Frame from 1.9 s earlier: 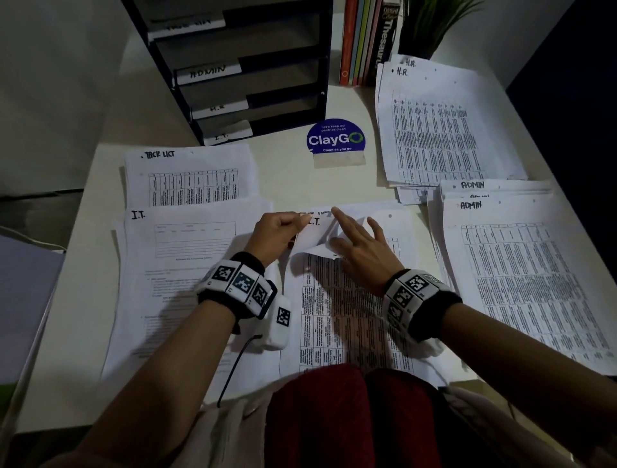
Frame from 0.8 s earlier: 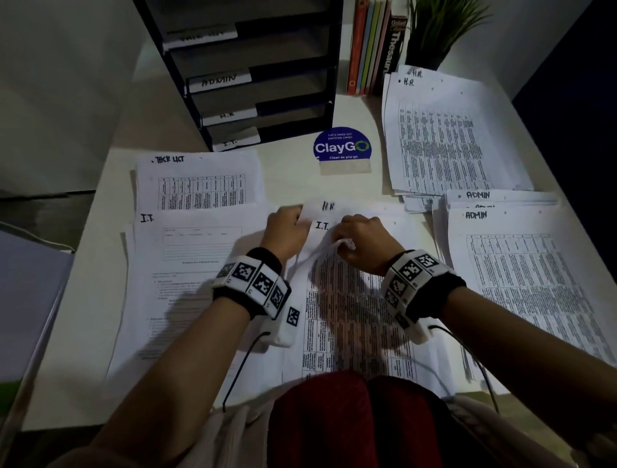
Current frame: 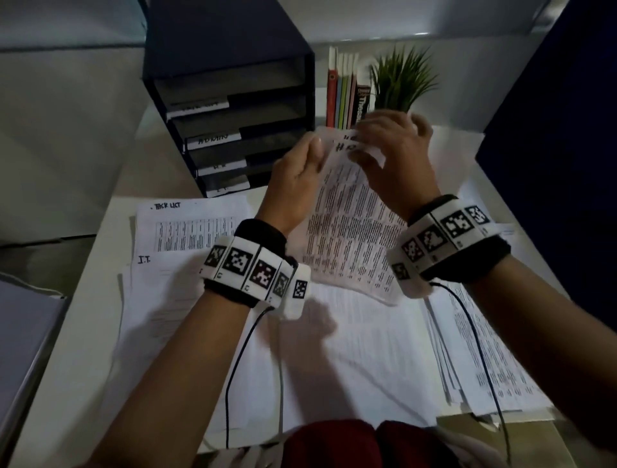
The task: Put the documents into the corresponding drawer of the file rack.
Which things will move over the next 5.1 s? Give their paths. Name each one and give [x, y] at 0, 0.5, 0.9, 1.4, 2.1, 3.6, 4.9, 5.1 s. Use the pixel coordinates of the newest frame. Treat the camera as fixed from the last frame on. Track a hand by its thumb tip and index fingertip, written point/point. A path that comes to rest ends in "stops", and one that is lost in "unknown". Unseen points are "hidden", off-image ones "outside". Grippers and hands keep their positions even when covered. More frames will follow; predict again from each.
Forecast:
H.R. table sheets: [362, 214] [383, 116] [423, 131] [413, 179] stops
I.T. text sheet: [352, 352] [352, 352] [352, 352] [352, 352] [352, 352] [229, 275] [183, 323] [183, 323]
Task List sheets: hidden hidden hidden hidden hidden [345, 344] [345, 344] [342, 327]
left hand: [322, 133]/[334, 151] [334, 130]/[330, 129] [366, 170]/[351, 166] [344, 286]/[297, 248] [304, 284]/[266, 258] [158, 245]/[135, 247] [270, 259]/[271, 243] [276, 253]/[284, 239]
right hand: [349, 150]/[349, 141] [463, 84]/[529, 52] [486, 181]/[481, 176] [463, 196]/[469, 190] [327, 287]/[323, 234] [299, 278]/[296, 273] [328, 282]/[324, 242] [329, 281]/[324, 243]

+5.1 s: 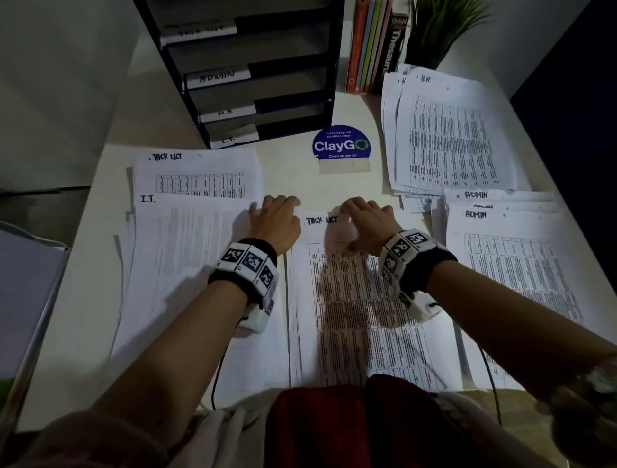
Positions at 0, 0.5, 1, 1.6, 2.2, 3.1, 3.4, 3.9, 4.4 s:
left hand: [289, 217]/[298, 201] [292, 214]/[303, 205] [298, 223]/[311, 208] [303, 226]/[311, 208] [288, 220]/[300, 210] [307, 244]/[310, 243] [305, 223]/[319, 230] [299, 229]/[308, 214] [288, 226]/[306, 218]
right hand: [345, 249]/[341, 207] [341, 251]/[332, 239] [346, 238]/[330, 207] [339, 259]/[336, 239] [351, 216]/[352, 199] [348, 266]/[336, 257] [347, 264]/[335, 256] [339, 249]/[331, 245] [341, 258]/[333, 259]

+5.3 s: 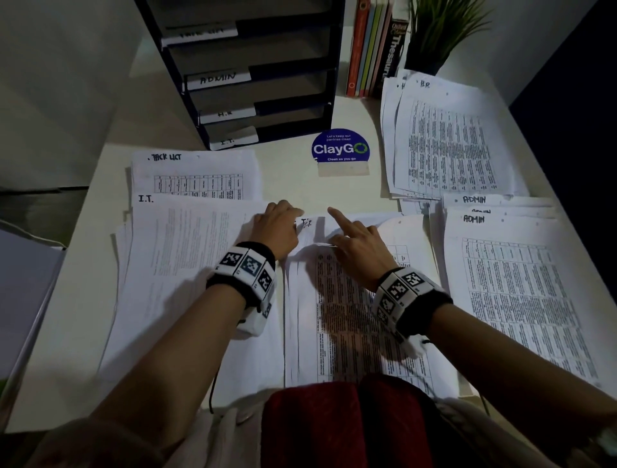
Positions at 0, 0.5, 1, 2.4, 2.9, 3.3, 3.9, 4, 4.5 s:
I.T. text sheets: [310, 228] [315, 236] [318, 235] [197, 302] [179, 307] stops
Task List sheets: [366, 307] [364, 307] [365, 308] [361, 312] [368, 311] [370, 313] [367, 304] [361, 290] [349, 213]
left hand: [294, 223]/[301, 205] [302, 237]/[316, 236] [317, 212]/[301, 221] [149, 240]/[121, 216] [287, 229]/[300, 211] [310, 247]/[317, 243] [299, 239]/[299, 243] [300, 207]/[301, 209] [295, 126]/[307, 133]
right hand: [333, 248]/[329, 243] [336, 255]/[323, 246] [339, 264]/[336, 259] [352, 241]/[333, 222] [349, 241]/[336, 228] [355, 273]/[344, 266] [347, 251]/[339, 252] [341, 241]/[333, 242] [355, 154]/[357, 150]

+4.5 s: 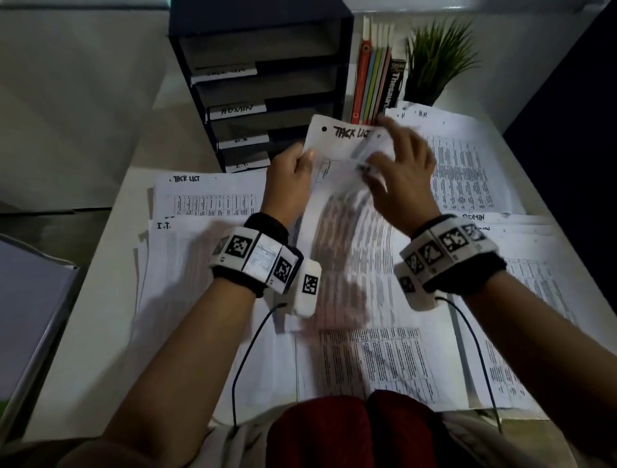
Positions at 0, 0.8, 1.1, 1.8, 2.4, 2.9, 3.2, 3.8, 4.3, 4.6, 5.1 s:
I.T. text sheets: [207, 309] [207, 309] [207, 309] [191, 297] [213, 310] stops
Task List sheets: [357, 227] [285, 109] [275, 91] [231, 170] [208, 206] stops
stack of mixed documents: [371, 352] [371, 352] [371, 352] [371, 352] [371, 352] [371, 352] [371, 352] [373, 308] [371, 308] [369, 309] [365, 313]
left hand: [309, 150]/[319, 156] [224, 126]/[225, 126] [240, 253]/[219, 200] [205, 249]/[189, 242] [218, 235]/[215, 220] [298, 242]/[315, 236] [300, 244]/[306, 226] [324, 257]/[326, 240] [326, 246]/[325, 260] [312, 226]/[311, 233] [300, 252]/[319, 223]
right hand: [362, 174]/[363, 171] [352, 138]/[354, 124] [354, 110]/[340, 104] [277, 207]/[265, 194] [315, 182]/[310, 181] [344, 254]/[335, 232] [341, 284]/[339, 276] [342, 266]/[336, 234] [354, 252]/[343, 249] [354, 281]/[343, 273] [348, 268]/[338, 263]

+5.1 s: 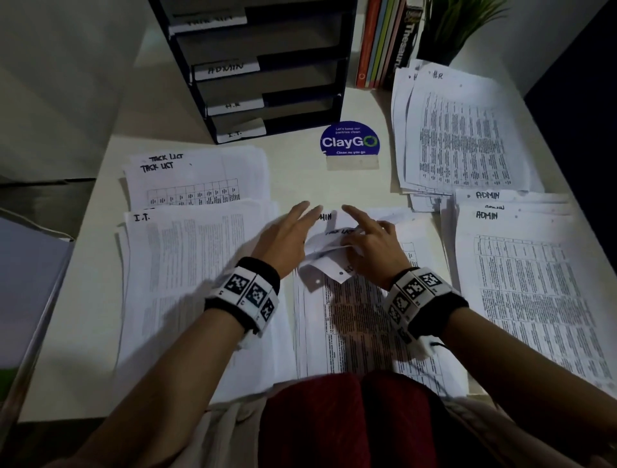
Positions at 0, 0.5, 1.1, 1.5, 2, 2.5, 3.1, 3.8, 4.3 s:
stack of mixed documents: [368, 309] [369, 307] [368, 308] [368, 308] [369, 306] [367, 310] [369, 310] [372, 323] [372, 323]
left hand: [298, 232]/[319, 201] [301, 226]/[316, 203] [296, 209]/[302, 202] [299, 222]/[308, 206] [293, 226]/[296, 234] [303, 218]/[312, 232] [328, 235]/[312, 198] [306, 228]/[306, 215] [325, 240]/[329, 239]
right hand: [349, 250]/[339, 244] [346, 242]/[336, 239] [360, 271]/[349, 256] [357, 267]/[343, 256] [349, 266]/[343, 258] [359, 278]/[351, 260] [346, 265]/[344, 256] [349, 216]/[344, 210] [349, 255]/[345, 246]

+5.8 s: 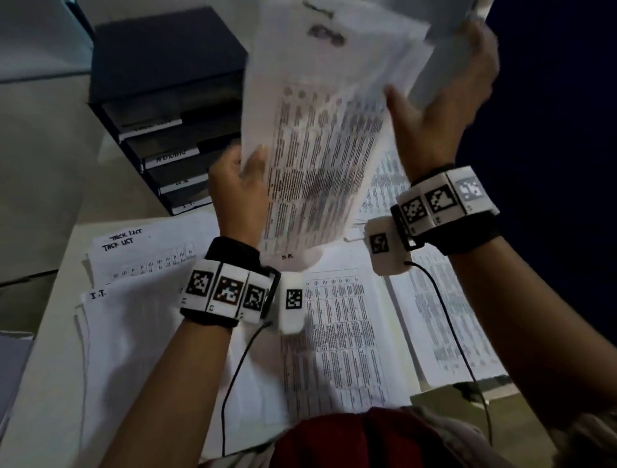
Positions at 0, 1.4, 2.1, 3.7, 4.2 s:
Admin table sheets: [323, 135] [465, 289] stops
H.R. table sheet: [328, 333] [347, 321] [319, 293] hidden [386, 158]
left hand: [260, 144]/[266, 142] [300, 280]/[267, 278] [264, 257]/[253, 260] [343, 261]/[311, 227] [314, 282]/[281, 244]
right hand: [382, 85]/[455, 51] [364, 302]/[356, 283] [357, 261]/[359, 249] unknown

